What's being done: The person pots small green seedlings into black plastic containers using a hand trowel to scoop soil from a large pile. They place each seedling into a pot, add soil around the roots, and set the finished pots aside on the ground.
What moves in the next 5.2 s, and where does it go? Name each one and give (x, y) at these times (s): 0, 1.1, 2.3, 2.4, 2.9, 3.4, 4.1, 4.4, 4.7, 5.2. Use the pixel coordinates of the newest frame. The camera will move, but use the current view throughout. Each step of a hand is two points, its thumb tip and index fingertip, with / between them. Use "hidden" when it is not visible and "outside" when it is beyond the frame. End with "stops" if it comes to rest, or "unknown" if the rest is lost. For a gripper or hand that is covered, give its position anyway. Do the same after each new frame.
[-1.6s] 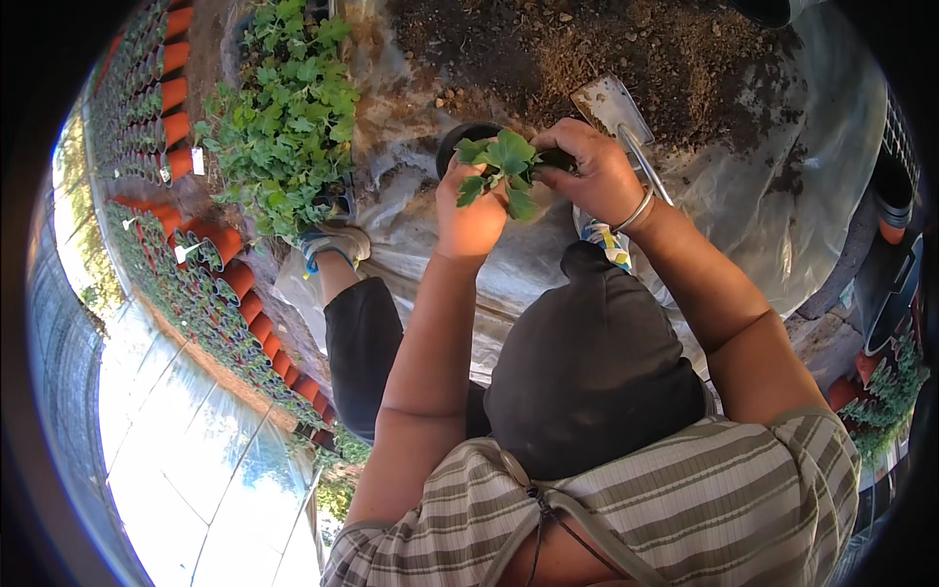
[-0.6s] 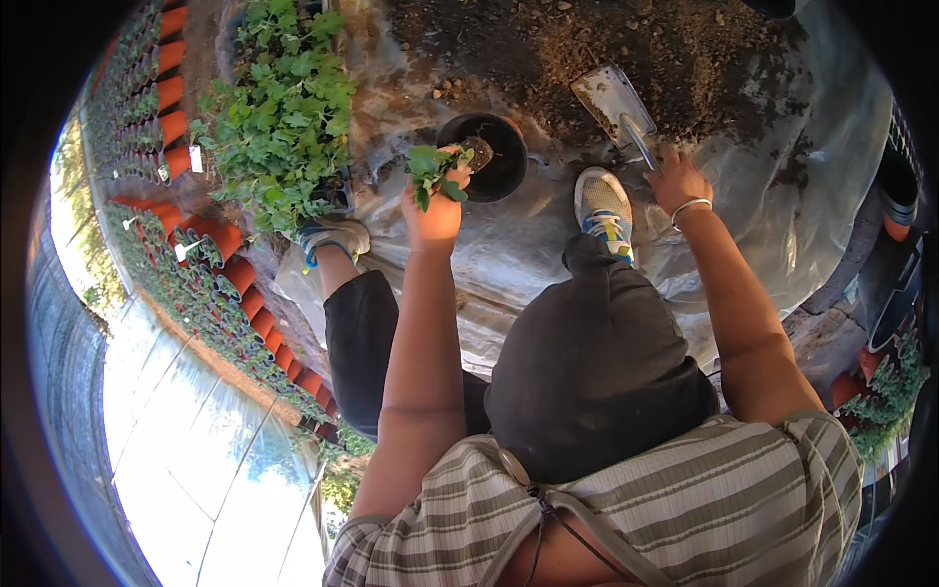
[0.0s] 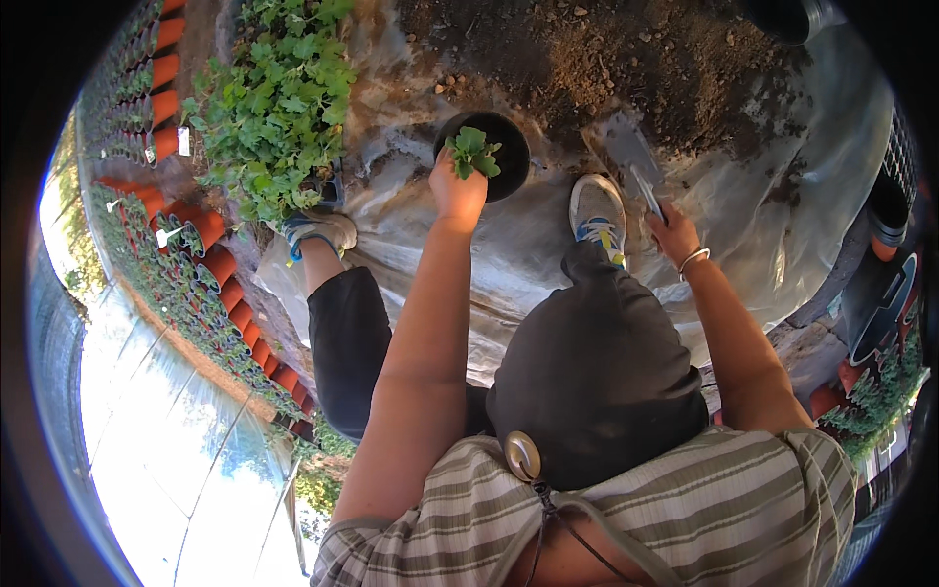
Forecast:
green seedling: (471, 153) (494, 167) (487, 169) (485, 169) (482, 149) (479, 136) (481, 142) (473, 157) (495, 172) (512, 179)
metal hand trowel: (632, 158) (635, 139) (659, 171) (659, 150) (646, 149) (565, 209) (624, 163) (673, 144) (667, 111) (527, 127)
left hand: (478, 154)/(472, 140) (492, 171)/(495, 150) (488, 173)/(489, 148) (487, 170)/(489, 148) (493, 152)/(482, 145) (494, 143)/(480, 136) (491, 151)/(482, 146) (485, 159)/(478, 147) (495, 171)/(494, 151) (504, 182)/(504, 154)
right hand: (648, 216)/(649, 214) (650, 195)/(648, 184) (672, 220)/(667, 212) (669, 188)/(663, 182) (665, 187)/(659, 172) (618, 231)/(618, 229) (687, 216)/(668, 192) (687, 193)/(685, 174) (681, 156)/(680, 133) (610, 176)/(594, 142)

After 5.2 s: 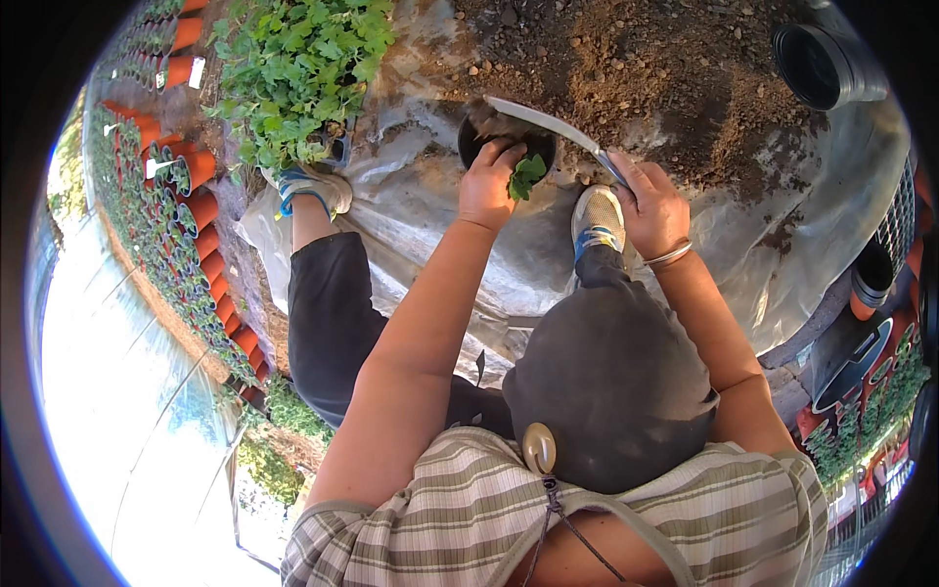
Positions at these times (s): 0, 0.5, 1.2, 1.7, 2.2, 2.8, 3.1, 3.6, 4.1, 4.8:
green seedling: (525, 175) (509, 163) (521, 173) (529, 175) (537, 177) (518, 161) (494, 138) (489, 126) (492, 119) (500, 152)
metal hand trowel: (558, 126) (663, 144) (641, 137) (588, 123) (533, 107) (612, 121) stops
left hand: (516, 176)/(523, 149) (509, 164)/(514, 142) (512, 173)/(521, 146) (517, 175)/(524, 149) (520, 178)/(530, 150) (510, 161)/(517, 140) (499, 143)/(499, 130) (497, 138)/(490, 127) (498, 135)/(491, 127) (502, 155)/(501, 143)
right hand: (624, 189)/(617, 154) (672, 199)/(674, 182) (653, 186)/(652, 163) (619, 182)/(620, 149) (611, 139)/(585, 111) (564, 152)/(568, 124) (536, 147)/(534, 119) (703, 148)/(726, 143) (574, 154)/(576, 132) (534, 136)/(512, 109)

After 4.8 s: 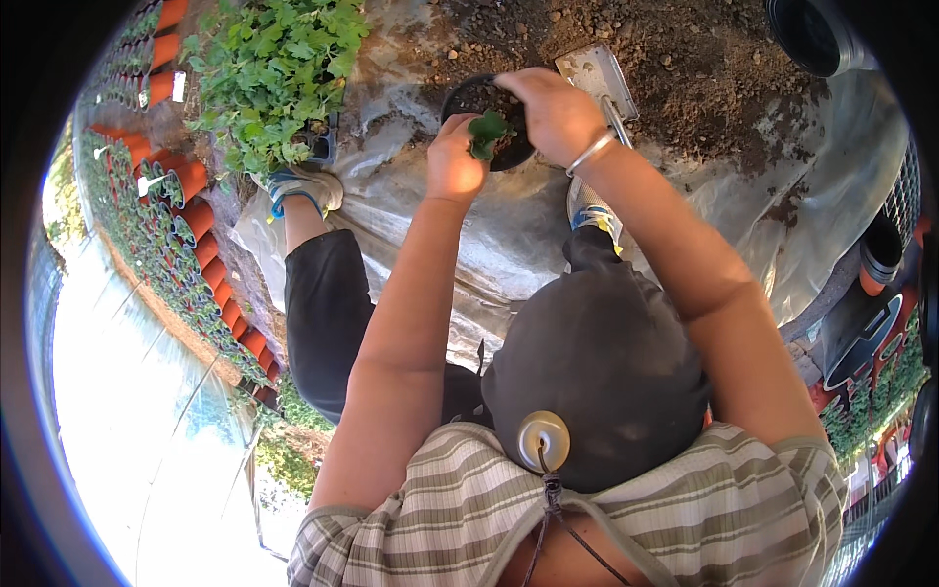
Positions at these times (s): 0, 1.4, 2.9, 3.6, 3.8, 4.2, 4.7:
green seedling: (487, 134) (490, 132) (494, 86) (495, 120) (495, 120) (499, 115) (217, 352)
plastic pot with black interior: (489, 122) (496, 121) (498, 111) (496, 117) (496, 117) (499, 115) (219, 343)
left hand: (490, 136)/(488, 124) (463, 146)/(456, 112) (482, 102)/(474, 101) (467, 141)/(462, 114) (449, 134)/(441, 119) (480, 133)/(477, 129) (252, 345)/(253, 330)
right hand: (520, 115)/(495, 89) (575, 171)/(569, 155) (507, 173)/(495, 150) (572, 147)/(561, 125) (586, 187)/(586, 176) (585, 196)/(591, 181) (600, 167)/(601, 156)

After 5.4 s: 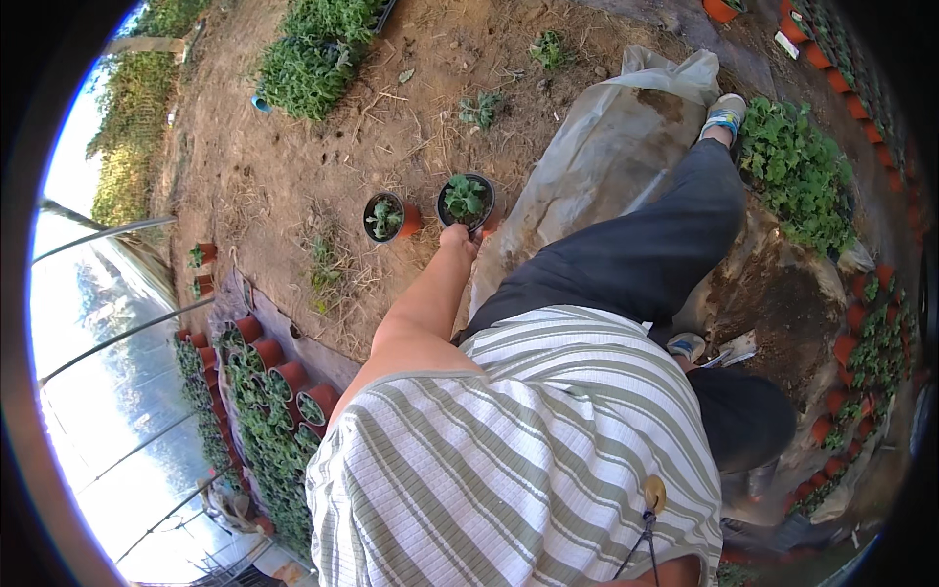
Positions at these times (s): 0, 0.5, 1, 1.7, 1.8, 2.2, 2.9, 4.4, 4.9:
green seedling: (465, 198) (396, 175) (403, 172) hidden hidden hidden hidden hidden hidden
plastic pot with black interior: (467, 203) (399, 179) (409, 176) hidden hidden hidden hidden hidden hidden
stack of nested plastic pots: (656, 532) (656, 532) (656, 532) (656, 532) (656, 532) (656, 532) (659, 528) (775, 283) (776, 280)
left hand: (465, 225)/(469, 218) (414, 196)/(417, 192) (510, 176)/(515, 174) (731, 167)/(739, 160) (733, 176)/(743, 167) (746, 186)/(749, 176) (755, 199)/(765, 194) (758, 265)/(793, 256) (759, 293)/(791, 287)
right hand: (706, 115)/(710, 108) (675, 95)/(679, 91) (654, 414)/(656, 413) (670, 419)/(672, 418) (702, 428)/(699, 428) (689, 478)/(687, 477) (652, 521)/(650, 520) (750, 297)/(742, 282) (758, 303)/(759, 298)

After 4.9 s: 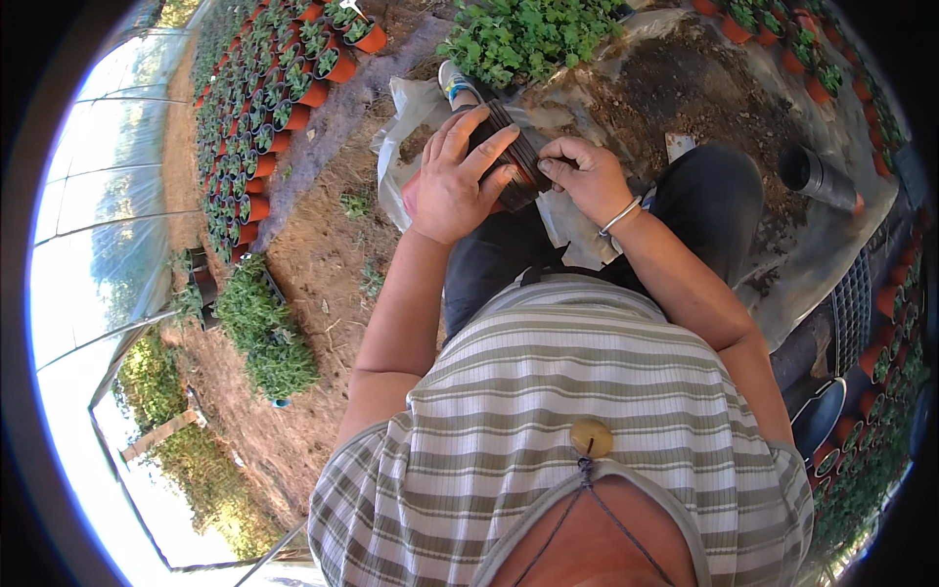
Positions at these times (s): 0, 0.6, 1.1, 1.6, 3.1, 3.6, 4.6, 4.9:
stack of nested plastic pots: (477, 164) (472, 169) (464, 167) (467, 157) (452, 165) stops
orange plastic pot: hidden (522, 158) (574, 105) (571, 126) stops
orange plastic pot: hidden hidden hidden hidden (492, 147) (577, 97) (625, 111) (625, 111)
orange plastic pot: hidden hidden hidden hidden hidden hidden (480, 146) (499, 134)
left hand: (512, 171)/(513, 133) (503, 171)/(508, 136) (473, 174)/(478, 139) (481, 176)/(485, 139) (485, 177)/(480, 134) (474, 179)/(468, 137) (485, 182)/(485, 139) (478, 181)/(485, 142)
right hand: (541, 165)/(539, 162) (536, 158)/(535, 153) (631, 90)/(639, 80) (627, 394)/(556, 367) (514, 191)/(512, 169) (603, 115)/(610, 93) (522, 182)/(524, 176) (548, 152)/(550, 148)

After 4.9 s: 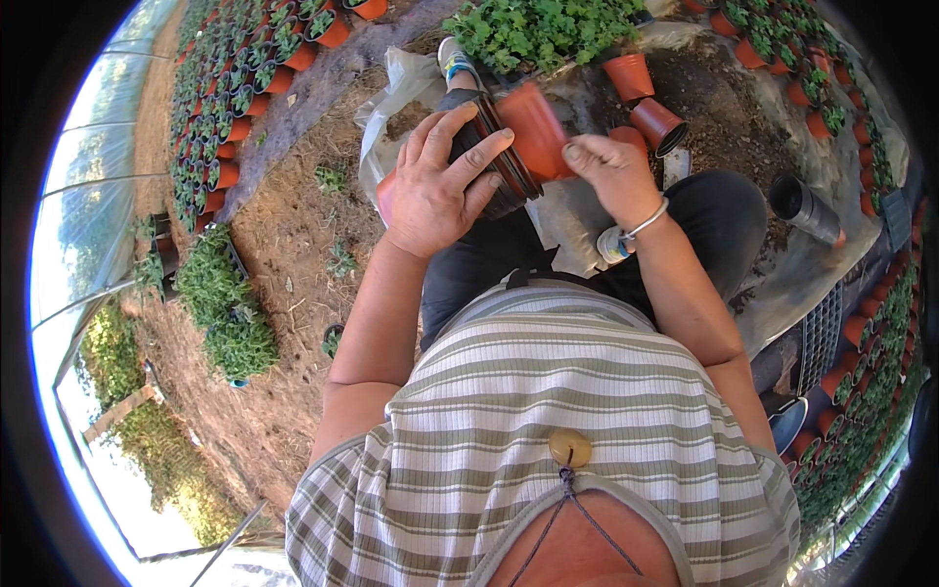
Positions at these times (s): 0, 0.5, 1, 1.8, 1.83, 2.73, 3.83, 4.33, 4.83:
stack of nested plastic pots: (469, 158) (466, 162) (461, 163) (448, 170) (448, 170) (450, 164) (453, 172) (462, 169) (452, 176)
orange plastic pot: (534, 132) (540, 114) stops
orange plastic pot: hidden hidden (506, 150) (595, 121) stops
orange plastic pot: hidden hidden hidden (499, 141) (499, 142) (576, 114) (582, 155) stops
orange plastic pot: hidden hidden hidden hidden hidden (496, 156) (587, 79) stops
orange plastic pot: hidden hidden hidden hidden hidden hidden (501, 161) (632, 135) (632, 135)
left hand: (488, 175)/(505, 134) (482, 173)/(499, 132) (494, 177)/(496, 127) (491, 179)/(471, 114) (491, 178)/(472, 114) (482, 175)/(495, 131) (478, 182)/(475, 117) stops
right hand: (565, 154)/(565, 149) (575, 142)/(576, 136) (513, 193)/(514, 180) (516, 162)/(516, 160) (516, 166)/(517, 163) (613, 116)/(625, 99) (501, 206)/(507, 186) (504, 219)/(502, 188) (521, 190)/(538, 185)

